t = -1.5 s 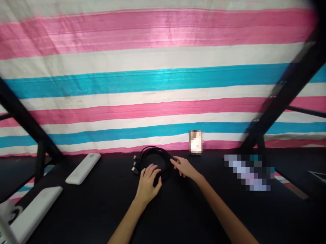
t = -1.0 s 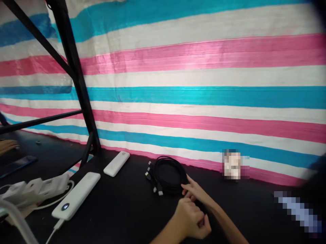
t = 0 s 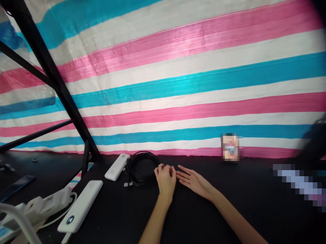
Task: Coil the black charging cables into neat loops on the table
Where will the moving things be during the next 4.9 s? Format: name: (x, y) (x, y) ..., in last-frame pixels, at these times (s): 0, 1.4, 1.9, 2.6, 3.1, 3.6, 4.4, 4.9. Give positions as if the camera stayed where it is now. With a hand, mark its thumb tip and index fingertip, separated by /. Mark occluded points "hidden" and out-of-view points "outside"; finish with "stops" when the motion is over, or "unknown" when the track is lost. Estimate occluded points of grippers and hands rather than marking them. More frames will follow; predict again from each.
black charging cable: (143, 167) (144, 167) (146, 167) (141, 161) (124, 158) (146, 163) (144, 165) (137, 147)
left hand: (172, 169)/(174, 173) (158, 169)/(157, 167) (155, 174)/(155, 172) (148, 171)/(149, 165) (135, 155)/(135, 152) (156, 170)/(158, 172) (150, 170)/(151, 168) (137, 150)/(137, 147)
right hand: (187, 169)/(178, 167) (188, 173)/(182, 169) (189, 175)/(183, 170) (191, 177)/(186, 172) (190, 187)/(181, 181) (192, 188)/(183, 181) (192, 188)/(182, 181) (190, 189)/(181, 184)

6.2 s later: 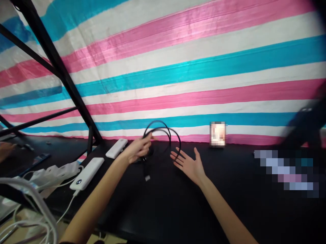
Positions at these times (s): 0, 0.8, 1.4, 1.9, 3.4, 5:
black charging cable: (160, 140) (170, 172) (169, 170) (174, 162) (170, 182) (167, 157)
left hand: (153, 134)/(157, 141) (143, 156)/(144, 153) (159, 155)/(156, 150) (142, 153)/(142, 149) (164, 181)/(169, 169) unknown
right hand: (191, 148)/(176, 149) (180, 162)/(180, 159) (180, 156)/(175, 156) (198, 149)/(194, 151) (180, 155)/(175, 156) (219, 144)/(217, 145)

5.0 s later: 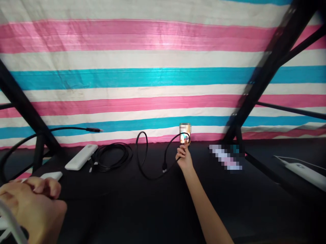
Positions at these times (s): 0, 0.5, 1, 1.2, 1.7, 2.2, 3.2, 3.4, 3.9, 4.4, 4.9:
black charging cable: (143, 159) (147, 164) (149, 160) (149, 160) (149, 174) (147, 182) (148, 170) (149, 166) (150, 158) (151, 177) (147, 190)
right hand: (186, 142)/(185, 143) (195, 147)/(200, 143) (212, 149)/(217, 145) (214, 148)/(220, 145) (202, 143)/(202, 142) (161, 161)/(160, 167) (157, 157)/(158, 155) (162, 151)/(171, 165) (161, 151)/(164, 159) unknown

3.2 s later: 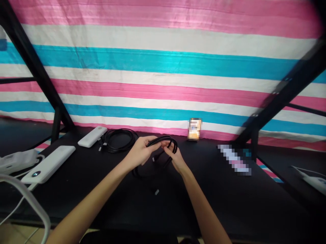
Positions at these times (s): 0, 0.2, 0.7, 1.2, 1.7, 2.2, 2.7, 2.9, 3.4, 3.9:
black charging cable: (155, 156) (156, 152) (157, 146) (155, 164) (150, 175) (154, 153) (160, 141) (159, 141) (158, 143) (153, 143)
left hand: (163, 142)/(165, 144) (153, 137)/(151, 138) (144, 142)/(145, 139) (145, 151)/(146, 148) (145, 156)/(146, 154) (143, 148)/(139, 146) (149, 151)/(154, 153) (147, 150)/(151, 149) (148, 153)/(145, 149) (146, 149)/(143, 159)
right hand: (165, 146)/(165, 145) (171, 141)/(178, 155) (169, 141)/(171, 149) unknown

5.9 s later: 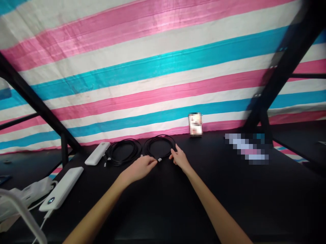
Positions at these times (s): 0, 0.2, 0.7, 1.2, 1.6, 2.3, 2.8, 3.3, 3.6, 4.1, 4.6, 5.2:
black charging cable: (125, 150) (125, 150) (125, 150) (125, 151) (122, 149) (120, 145) (92, 148) (149, 192) (150, 195) (154, 187) (152, 183) (143, 162)
left hand: (158, 162)/(159, 160) (166, 169)/(168, 155) (159, 152)/(154, 141) (137, 155)/(133, 153) (127, 151)/(127, 154) (120, 145)/(123, 148) (104, 138)/(109, 138) (167, 213)/(166, 206) (147, 176)/(146, 165) (146, 168)/(149, 167) (129, 156)/(132, 158) (98, 151)/(106, 155)
right hand: (171, 150)/(175, 142) (172, 151)/(176, 143) (175, 146)/(176, 141) (169, 149)/(169, 144) (169, 150)/(168, 147) (168, 151)/(165, 148) (162, 149)/(159, 150) (152, 162)/(149, 159) (152, 172)/(147, 164) (154, 163)/(152, 165) (154, 165)/(152, 167) (172, 146)/(169, 145)

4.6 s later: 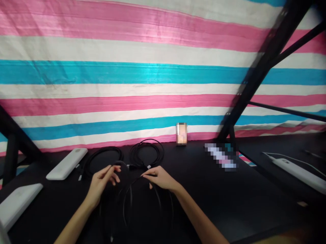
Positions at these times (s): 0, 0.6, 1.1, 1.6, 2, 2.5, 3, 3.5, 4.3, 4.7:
black charging cable: (140, 198) (129, 175) (129, 166) (131, 164) (126, 185) (129, 190) (130, 182) (138, 190) (136, 194) (135, 194)
left hand: (115, 167)/(117, 169) (71, 161)/(83, 166) unknown
right hand: (143, 177)/(140, 179) (165, 155)/(160, 154) (178, 149)/(180, 151) (186, 145)/(186, 147) (164, 156)/(159, 154) (158, 153)/(142, 164) (156, 154)/(149, 153) (154, 165)/(149, 151) (148, 171)/(146, 154) (145, 171)/(142, 167)

